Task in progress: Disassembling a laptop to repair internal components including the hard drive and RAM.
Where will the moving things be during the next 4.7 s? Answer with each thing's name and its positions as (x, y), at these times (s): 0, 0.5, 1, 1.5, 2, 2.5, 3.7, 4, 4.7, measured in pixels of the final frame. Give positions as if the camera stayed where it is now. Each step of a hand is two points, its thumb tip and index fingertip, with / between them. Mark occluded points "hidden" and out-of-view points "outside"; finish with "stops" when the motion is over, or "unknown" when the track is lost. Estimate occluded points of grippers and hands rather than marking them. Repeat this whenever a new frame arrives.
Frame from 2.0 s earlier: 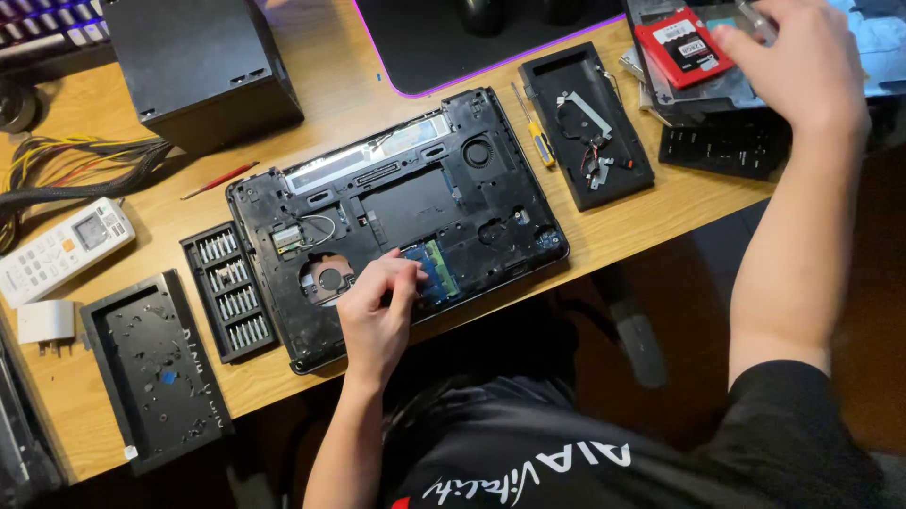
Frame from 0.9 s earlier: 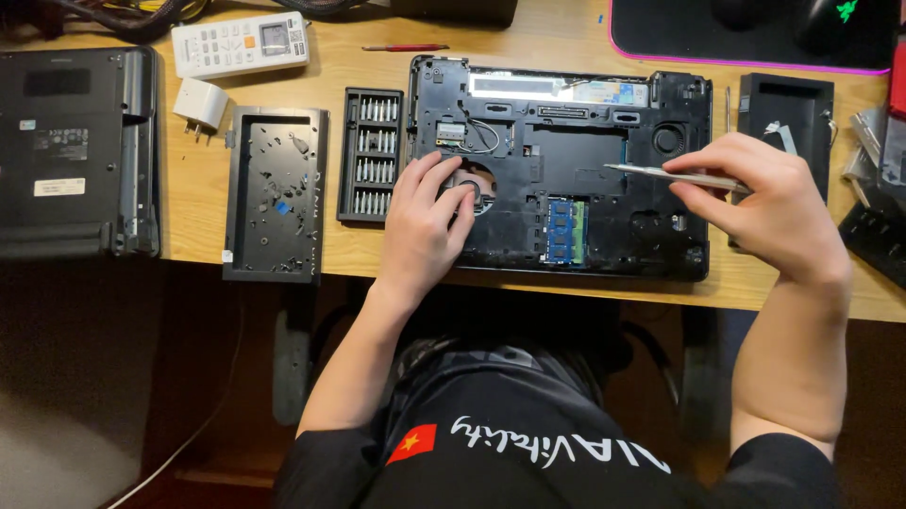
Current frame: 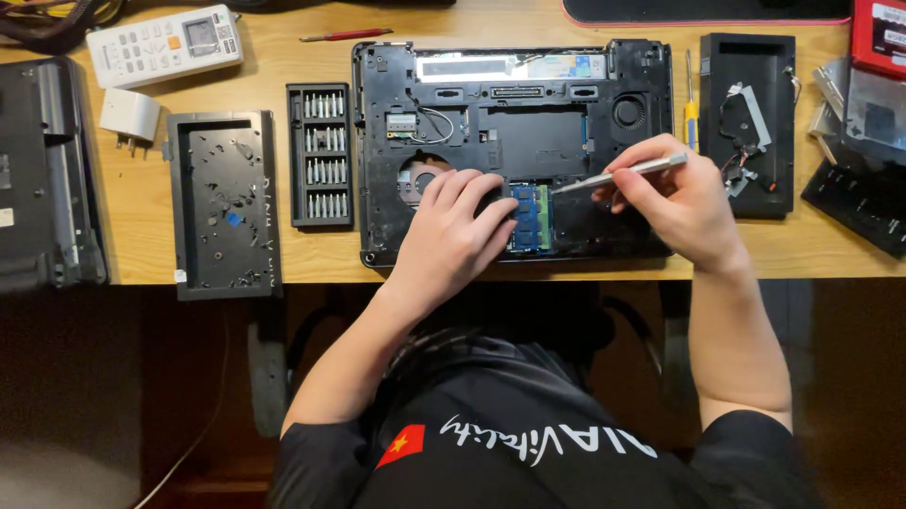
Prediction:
silver precision screwdriver: (623, 173) (594, 208) (586, 218) (586, 221) (590, 219) (586, 224) (590, 223) (588, 225) (605, 210)
left hand: (510, 226)/(510, 200) (516, 232)/(515, 218) (520, 235)/(516, 219) (519, 239)/(516, 223) (513, 239)/(510, 223) (517, 243)/(516, 225) (515, 241)/(512, 225) (517, 242)/(515, 226) (508, 251)/(496, 190)
right hand: (614, 181)/(610, 172) (596, 196)/(572, 207) (580, 216)/(563, 215) (580, 216)/(563, 218) (587, 212)/(571, 214) (578, 225)/(564, 219) (584, 219)/(566, 221) (580, 225)/(563, 224) (580, 216)/(577, 202)

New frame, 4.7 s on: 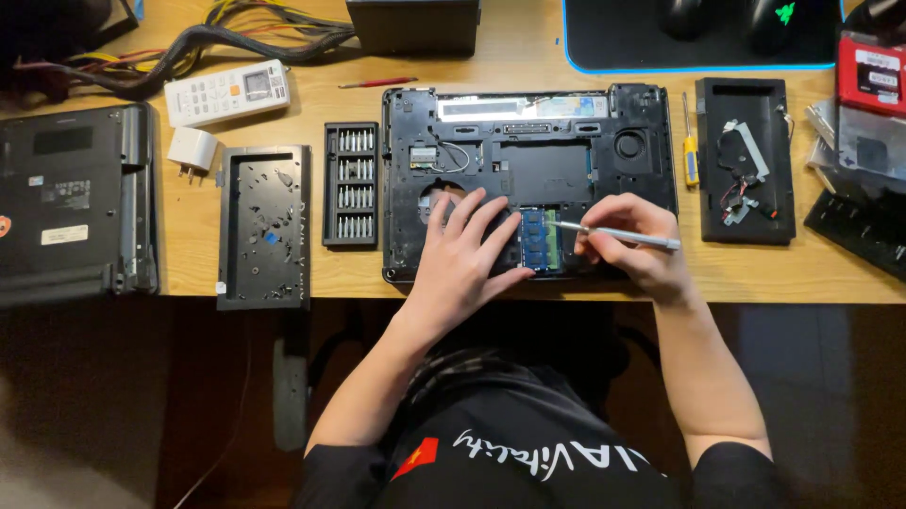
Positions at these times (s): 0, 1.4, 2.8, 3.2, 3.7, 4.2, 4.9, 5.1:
silver precision screwdriver: (617, 235) (609, 260) (619, 256) (620, 257) (645, 250) (641, 254) (700, 268) (630, 282)
blue RAM module: (534, 239) (534, 239) (534, 239) (535, 243) (555, 245) (578, 254) (638, 248) (572, 281)
left hand: (526, 272)/(515, 215) (529, 294)/(516, 206) (539, 273)/(539, 207) (542, 273)/(539, 208) (562, 283)/(559, 202) (568, 284)/(558, 222) (549, 288)/(548, 282) (548, 268)/(549, 254)
right hand: (594, 240)/(591, 227) (582, 260)/(578, 261) (594, 251)/(589, 260) (598, 253)/(591, 262) (620, 240)/(613, 268) (583, 259)/(591, 270) (647, 244)/(659, 264) (586, 272)/(599, 287)

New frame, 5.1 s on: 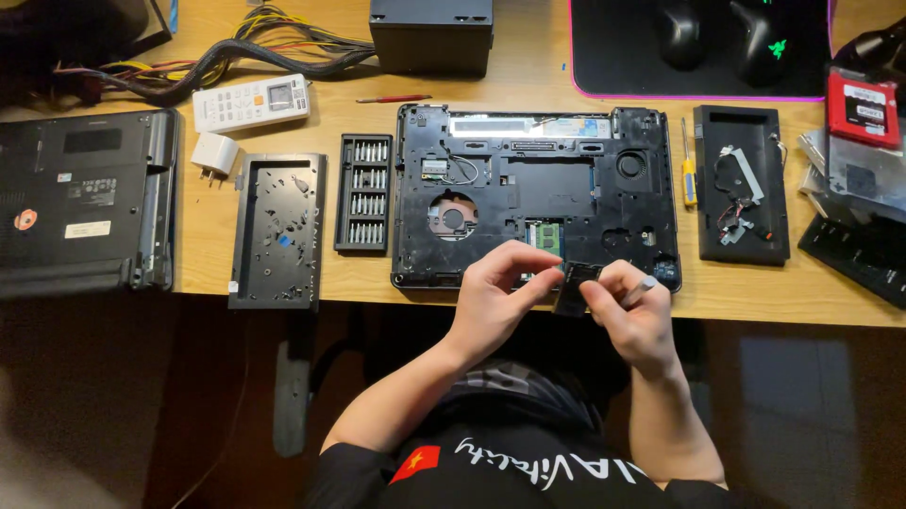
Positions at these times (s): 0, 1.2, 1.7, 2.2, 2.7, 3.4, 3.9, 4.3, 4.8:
silver precision screwdriver: (633, 294) (652, 281) (677, 267) (802, 184) (728, 217) (616, 230) (627, 267) (620, 281) (650, 260)
blue RAM module: (578, 288) (600, 274) (622, 257) (759, 190) (750, 187) stops
green RAM module: (548, 242) (548, 242) (548, 242) (548, 242) (548, 242) (548, 242) (548, 242) (548, 242) (557, 261)
left hand: (554, 276)/(555, 263) (579, 307)/(580, 262) (585, 319)/(591, 266) (534, 234)/(539, 210) (539, 246)/(537, 237) (539, 315)/(540, 206) (537, 304)/(542, 206) (546, 305)/(544, 211) (561, 294)/(558, 221)
right hand: (590, 283)/(602, 298) (606, 271)/(618, 286) (650, 248)/(657, 263) (773, 178)/(778, 191) (732, 191)/(700, 190) (584, 227)/(574, 230) (600, 255)/(589, 272) (588, 276)/(582, 287) (634, 242)/(618, 267)

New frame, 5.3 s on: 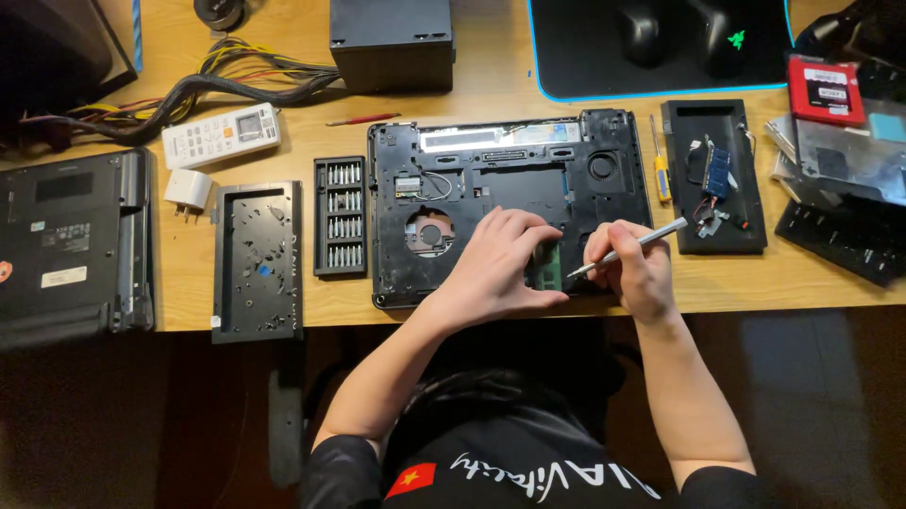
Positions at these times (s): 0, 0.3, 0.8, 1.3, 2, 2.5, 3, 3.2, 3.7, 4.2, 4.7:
silver precision screwdriver: (628, 247) (633, 235) (602, 290) (638, 305) (765, 157) (662, 217) (640, 214) (585, 232) (524, 272) (492, 204) (446, 168)
green RAM module: (546, 266) (556, 265) (561, 276) (589, 275) (712, 168) (704, 168) stops
left hand: (555, 297)/(553, 233) (565, 301)/(564, 225) (546, 269)/(545, 260) (558, 297)/(555, 288) (499, 236)/(498, 227) (513, 285)/(512, 257) (446, 267)/(445, 239) (455, 275)/(452, 247) (463, 294)/(461, 277) (443, 262)/(428, 231) (440, 248)/(415, 221)
right hand: (612, 227)/(596, 259) (620, 236)/(591, 250) (564, 275)/(559, 267) (585, 269)/(594, 264) (735, 156)/(743, 170) (673, 192)/(631, 222) (645, 195)/(617, 223) (585, 220)/(576, 220) (525, 280)/(513, 271) (499, 211)/(496, 202) (438, 168)/(446, 165)

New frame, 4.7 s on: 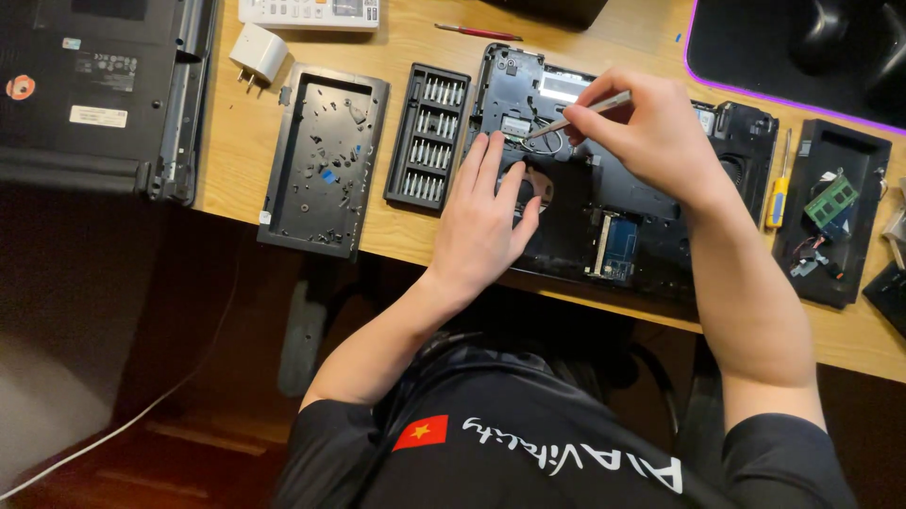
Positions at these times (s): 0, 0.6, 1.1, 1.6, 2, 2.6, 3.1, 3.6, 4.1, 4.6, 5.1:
silver precision screwdriver: (580, 115) (574, 114) (575, 113) (576, 115) (574, 120) (539, 124) (532, 122) (545, 119) (541, 118) (552, 107) (549, 111)
right hand: (573, 112)/(580, 110) (565, 107)/(578, 107) (567, 107)/(580, 107) (566, 112)/(580, 109) (561, 119)/(578, 113) (529, 109)/(564, 105) (514, 105)/(544, 66) (551, 106)/(533, 73) (529, 97)/(561, 81) (545, 117)/(537, 95) (550, 113)/(542, 86)

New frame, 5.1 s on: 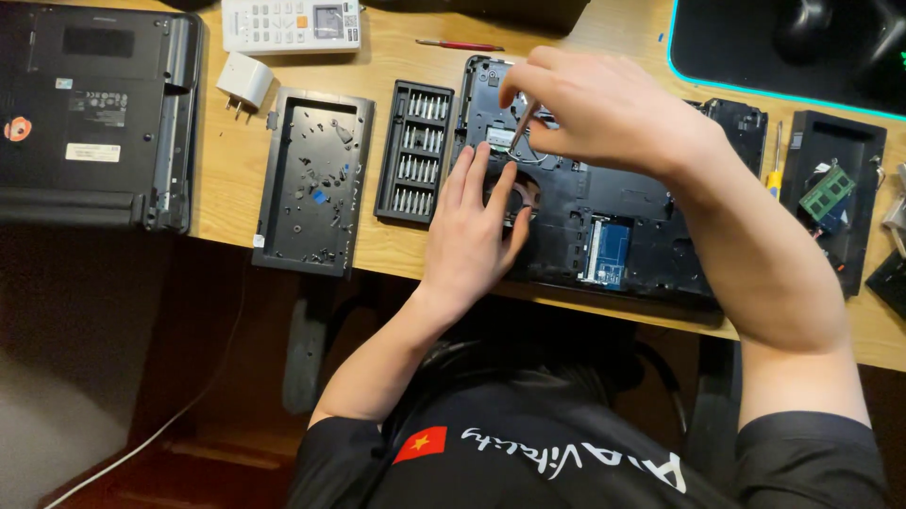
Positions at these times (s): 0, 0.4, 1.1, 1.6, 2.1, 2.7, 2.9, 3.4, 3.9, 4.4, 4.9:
silver precision screwdriver: (525, 120) (535, 112) (580, 128) (699, 239) (632, 256) (640, 256) (640, 257) (643, 263) (635, 261) (633, 257) (655, 244)
left hand: (523, 214)/(508, 165) (522, 214)/(507, 164) (530, 177)/(525, 167) (589, 240)/(587, 229) (418, 175)/(408, 164) (302, 141)/(287, 132) (299, 144)/(287, 130) (414, 149)/(404, 135) (476, 142)/(472, 135) (465, 146)/(463, 141) (483, 153)/(486, 143)
right hand: (526, 122)/(517, 96) (527, 106)/(541, 92) (576, 122)/(586, 106) (703, 229)/(710, 189) (633, 247)/(624, 257) (642, 247)/(636, 258) (644, 247)/(638, 257) (655, 247)/(643, 264) (640, 244)/(632, 254) (638, 245)/(630, 253) (658, 209)/(648, 247)

